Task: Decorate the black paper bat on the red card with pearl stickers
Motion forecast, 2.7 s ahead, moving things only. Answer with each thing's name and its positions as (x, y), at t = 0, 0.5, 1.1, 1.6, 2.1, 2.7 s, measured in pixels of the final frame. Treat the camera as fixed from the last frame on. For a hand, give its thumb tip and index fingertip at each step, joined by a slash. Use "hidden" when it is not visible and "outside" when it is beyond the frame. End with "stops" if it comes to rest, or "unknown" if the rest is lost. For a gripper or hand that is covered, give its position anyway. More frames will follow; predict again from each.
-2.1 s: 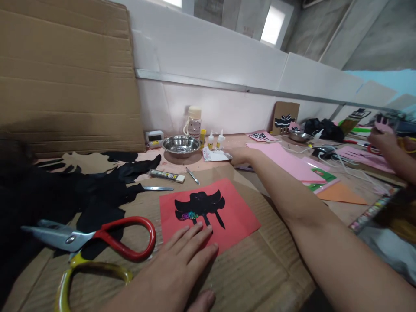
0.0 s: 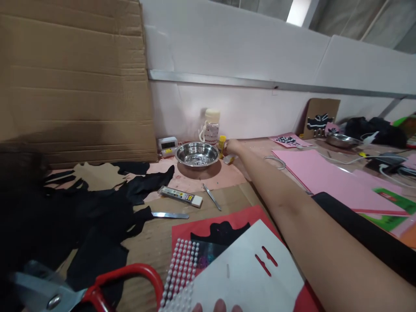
pearl sticker pack with white backing: hidden hidden (207, 303) (210, 310) (220, 301) outside
small white glue bottle with yellow label: (229, 159) (229, 159) (235, 157) (241, 153) (239, 151) (250, 150)

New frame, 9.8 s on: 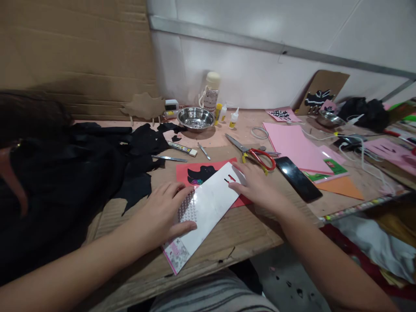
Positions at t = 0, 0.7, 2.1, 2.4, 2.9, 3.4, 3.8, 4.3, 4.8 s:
small metal tweezers: (203, 150) (203, 150) (203, 150) (203, 150) (201, 149) (208, 182) (207, 194) (205, 195) (206, 199)
left hand: (192, 224)/(196, 191) (194, 221)/(197, 189) (192, 213)/(201, 201) (192, 212)/(200, 201) (193, 214)/(204, 203) (192, 214)/(205, 200) (193, 212)/(200, 210) stops
right hand: (231, 182)/(230, 167) (256, 186)/(254, 187) (211, 188)/(211, 189) (222, 160)/(218, 158) (204, 147)/(204, 148) (214, 186)/(208, 186) (209, 191)/(209, 193) (207, 193)/(207, 195) (209, 198)/(208, 198)

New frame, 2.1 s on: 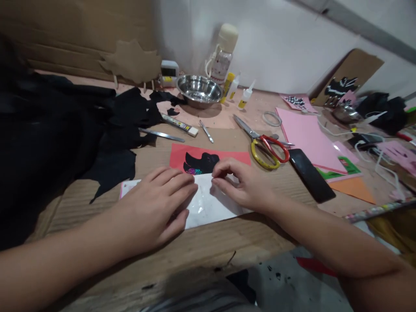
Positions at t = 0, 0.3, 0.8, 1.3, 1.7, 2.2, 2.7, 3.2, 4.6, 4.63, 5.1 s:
small metal tweezers: (206, 131) (206, 131) (203, 129) (210, 170) (207, 183) (205, 184) stops
left hand: (187, 206)/(198, 191) (186, 205)/(197, 192) (187, 207)/(202, 194) (186, 208)/(203, 191) (187, 206)/(196, 202) stops
right hand: (214, 177)/(214, 179) (228, 144)/(224, 141) (207, 127)/(206, 128) (217, 175)/(210, 174) (210, 180)/(209, 183) (207, 182)/(206, 185) (208, 189)/(208, 188) (208, 189)/(208, 188) (208, 189)/(210, 191) (208, 188)/(209, 190) (208, 185)/(208, 186)

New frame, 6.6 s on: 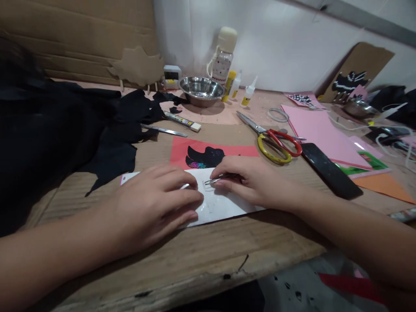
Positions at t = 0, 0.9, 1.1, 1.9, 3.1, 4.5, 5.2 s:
small metal tweezers: (212, 181) (209, 189) (210, 186) (212, 188) (210, 194) (211, 204) (213, 183)
left hand: (194, 205)/(199, 206) (192, 202)/(201, 209) (191, 203)/(201, 210) (190, 203)/(200, 212) (196, 203)/(200, 207) (188, 213)/(198, 227) (190, 207)/(197, 205)
right hand: (214, 186)/(211, 183) (213, 187)/(209, 190) (213, 186)/(211, 187) (214, 187)/(213, 189) (215, 192)/(211, 195) (214, 203)/(213, 206) (212, 184)/(212, 184)

